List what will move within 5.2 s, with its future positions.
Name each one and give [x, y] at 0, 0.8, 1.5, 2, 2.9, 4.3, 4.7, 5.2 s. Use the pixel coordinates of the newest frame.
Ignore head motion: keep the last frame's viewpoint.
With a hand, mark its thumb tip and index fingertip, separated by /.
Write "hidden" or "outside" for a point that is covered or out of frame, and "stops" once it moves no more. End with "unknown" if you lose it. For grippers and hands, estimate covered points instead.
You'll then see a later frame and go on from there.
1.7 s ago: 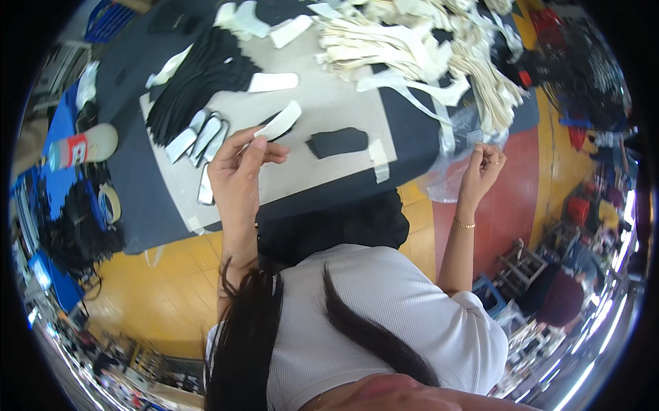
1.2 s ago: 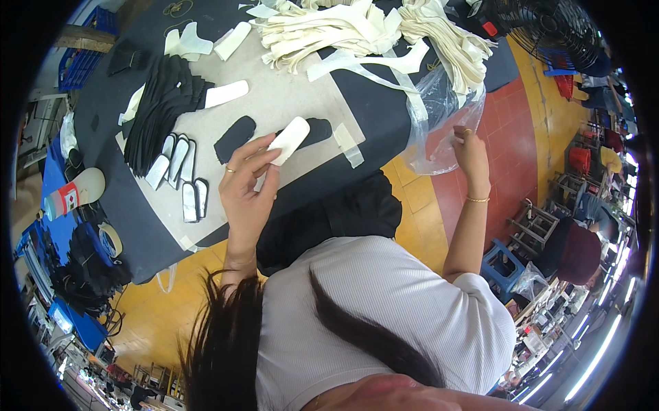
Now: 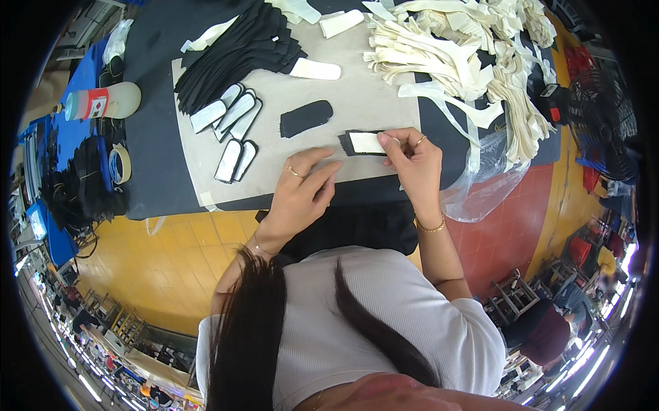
cream adhesive strip: [368, 142] [365, 145] [372, 150] [377, 148] [389, 146] [382, 148] [383, 149] [418, 149]
black fabric tab: [360, 139] [360, 139] [360, 139] [376, 145] [246, 156] [236, 159] stops
black fabric tab: hidden hidden hidden hidden [376, 146] [376, 146] [382, 146] [311, 152]
left hand: [328, 177]/[336, 164] [352, 182]/[361, 155] [353, 181]/[360, 159] [363, 165]/[366, 134] [255, 171]/[232, 157] [367, 180]/[371, 145] [370, 165]/[373, 137] [315, 168]/[295, 143]
right hand: [380, 136]/[383, 137] [379, 144]/[385, 139] [388, 148]/[397, 136] [382, 160]/[394, 136] [394, 142]/[403, 128] [410, 147]/[420, 132] [393, 159]/[406, 152] [427, 143]/[439, 128]

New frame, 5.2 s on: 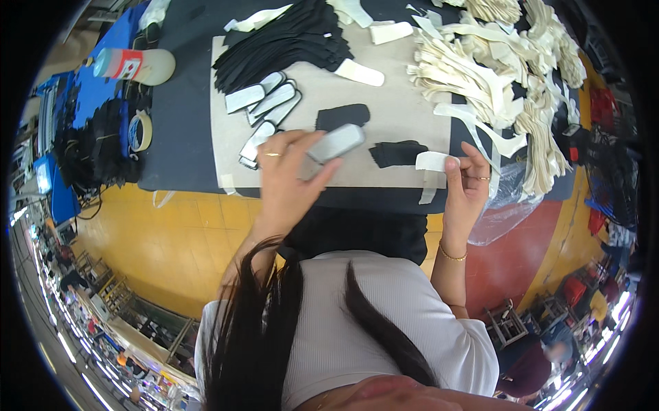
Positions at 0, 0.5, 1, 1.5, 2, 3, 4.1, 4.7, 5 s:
cream adhesive strip: [437, 161] [405, 153] [403, 155] [399, 154] [404, 154] [259, 138] hidden hidden hidden
cream adhesive strip: [360, 73] [360, 73] [360, 73] [360, 73] [360, 73] [360, 83] [375, 171] [373, 187] [378, 193]
black fabric tab: [333, 147] [257, 142] [257, 142] [257, 142] [257, 142] hidden hidden hidden hidden
black fabric tab: [398, 153] [398, 153] [398, 153] [398, 153] [404, 153] [258, 139] stops
left hand: [334, 163]/[318, 136] [363, 189]/[369, 157] [377, 193]/[390, 161] [377, 190]/[388, 159] [390, 171]/[395, 141] [275, 158]/[248, 127] [354, 168]/[354, 138] [362, 171]/[368, 143] [365, 180]/[370, 149]
right hand: [446, 157]/[460, 144] [419, 149]/[434, 131] [414, 153]/[428, 138] [417, 154]/[428, 138] [445, 155]/[459, 136] [367, 88]/[371, 77] [397, 165]/[383, 158] [381, 172]/[380, 170] [388, 168]/[377, 171]

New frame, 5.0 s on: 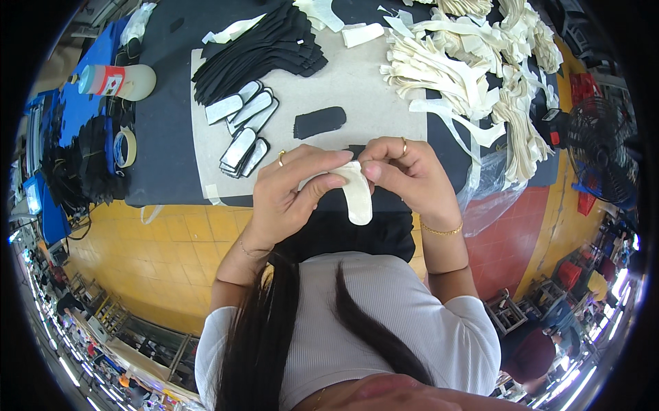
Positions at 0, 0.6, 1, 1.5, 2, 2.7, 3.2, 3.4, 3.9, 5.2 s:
cream adhesive strip: [355, 190] [353, 195] [346, 180] [346, 160] [359, 170] [323, 123] [322, 123] [323, 122] [325, 122] [388, 114]
black fabric tab: [319, 121] [319, 121] [319, 121] [319, 121] [319, 121] [319, 121] [319, 121] [319, 121] [323, 123] [324, 165]
left hand: [343, 179]/[346, 149] [336, 195]/[349, 186] [331, 195]/[326, 196] [331, 164]/[330, 145] [339, 178]/[339, 161] [314, 175]/[307, 151] [322, 175]/[313, 138] [321, 170]/[312, 137] [321, 141]/[311, 112] [315, 166]/[305, 158]
right hand: [365, 165]/[355, 170] [354, 180]/[351, 181] [411, 136]/[403, 148] [488, 214]/[491, 216] [381, 175]/[380, 160] [329, 114]/[335, 114] [329, 116]/[336, 116] [338, 114]/[349, 105] [335, 129]/[350, 114] [398, 114]/[403, 114]

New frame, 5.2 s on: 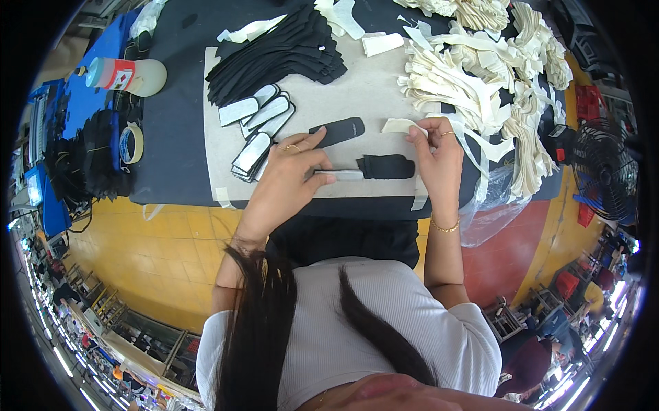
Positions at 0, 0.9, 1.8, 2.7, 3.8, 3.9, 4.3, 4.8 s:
cream adhesive strip: [403, 125] [347, 135] [331, 133] [336, 135] [334, 142] [335, 141] [337, 141] [341, 144]
black fabric tab: [338, 174] [238, 169] stops
left hand: [328, 174]/[319, 165] [241, 173]/[229, 164] [328, 179]/[321, 148] [329, 153]/[321, 127] [330, 155]/[323, 131] [331, 155]/[324, 131] [331, 155]/[325, 133] [331, 159]/[331, 133]
right hand: [412, 126]/[417, 126] [348, 122]/[353, 122] [336, 126]/[345, 127] [346, 144]/[357, 123] [351, 144]/[353, 139] [350, 143]/[351, 135] [354, 147]/[350, 143] [356, 160]/[357, 158]

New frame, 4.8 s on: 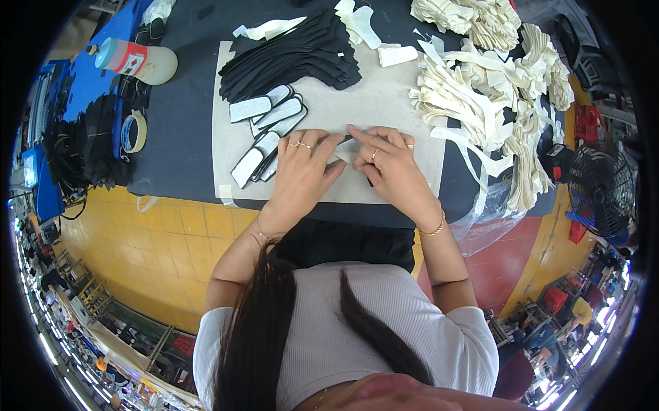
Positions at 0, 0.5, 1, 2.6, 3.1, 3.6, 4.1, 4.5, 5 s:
cream adhesive strip: [348, 150] [383, 163] [357, 143] [354, 145] [351, 143] [404, 125] stops
black fabric tab: [342, 142] [351, 145] [244, 165] [239, 168] [239, 168] [239, 168] hidden hidden hidden
black fabric tab: hidden hidden [352, 144] [354, 146] [351, 141] [321, 158] [255, 161] [279, 163] [281, 171]
stack of white-lined black tabs: [261, 158] [261, 158] [261, 158] [261, 158] [261, 158] [261, 158] [261, 158] [271, 161] [274, 170]
left hand: [337, 164]/[340, 139] [337, 163]/[343, 150] [237, 165]/[236, 157] [344, 163]/[341, 138] [345, 158]/[342, 136] [306, 163]/[300, 157] [270, 180]/[238, 150] [279, 177]/[260, 146] [283, 185]/[263, 151]
right hand: [362, 167]/[363, 165] [397, 162]/[399, 154] [360, 139]/[368, 137] [372, 147]/[372, 130] [368, 152]/[370, 146] [409, 129]/[417, 117] [345, 149]/[346, 129] [290, 158]/[292, 124] [292, 173]/[287, 136]

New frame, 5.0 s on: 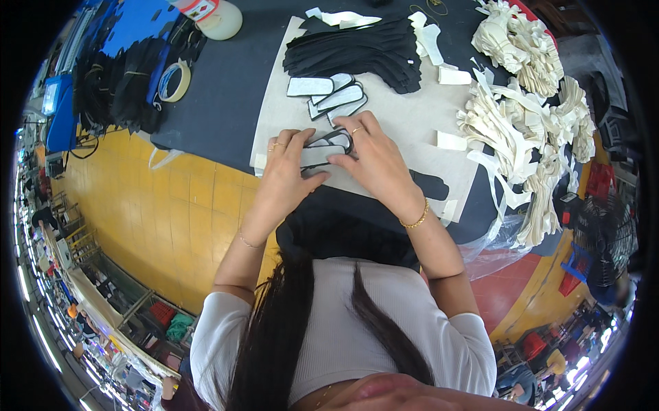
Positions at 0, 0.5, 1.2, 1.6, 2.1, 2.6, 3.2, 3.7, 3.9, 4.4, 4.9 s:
stack of white-lined black tabs: [325, 150] [330, 161] [332, 163] [331, 163] [339, 162] [338, 160] [337, 155] [334, 163] [341, 156] [335, 150] [345, 153]
white-lined black tab: [310, 86] [310, 86] [310, 86] [310, 86] [310, 86] [310, 86] [310, 86] [310, 86] [310, 86] [310, 86] [331, 85]
left hand: [319, 170]/[309, 132] [324, 180]/[320, 141] [329, 176]/[326, 142] [324, 177]/[326, 138] [325, 174]/[329, 150] [332, 170]/[334, 147] [325, 152]/[329, 151] [325, 152]/[329, 150] [325, 155]/[330, 152] [317, 141]/[310, 134] [333, 101]/[315, 87]
right hand: [333, 160]/[337, 123] [343, 170]/[346, 144] [351, 171]/[352, 153] [346, 178]/[354, 153] [355, 170]/[358, 137] [351, 175]/[351, 145] [348, 174]/[343, 152] [347, 180]/[349, 171] [353, 165]/[362, 156] [343, 164]/[339, 139] [359, 162]/[349, 142]

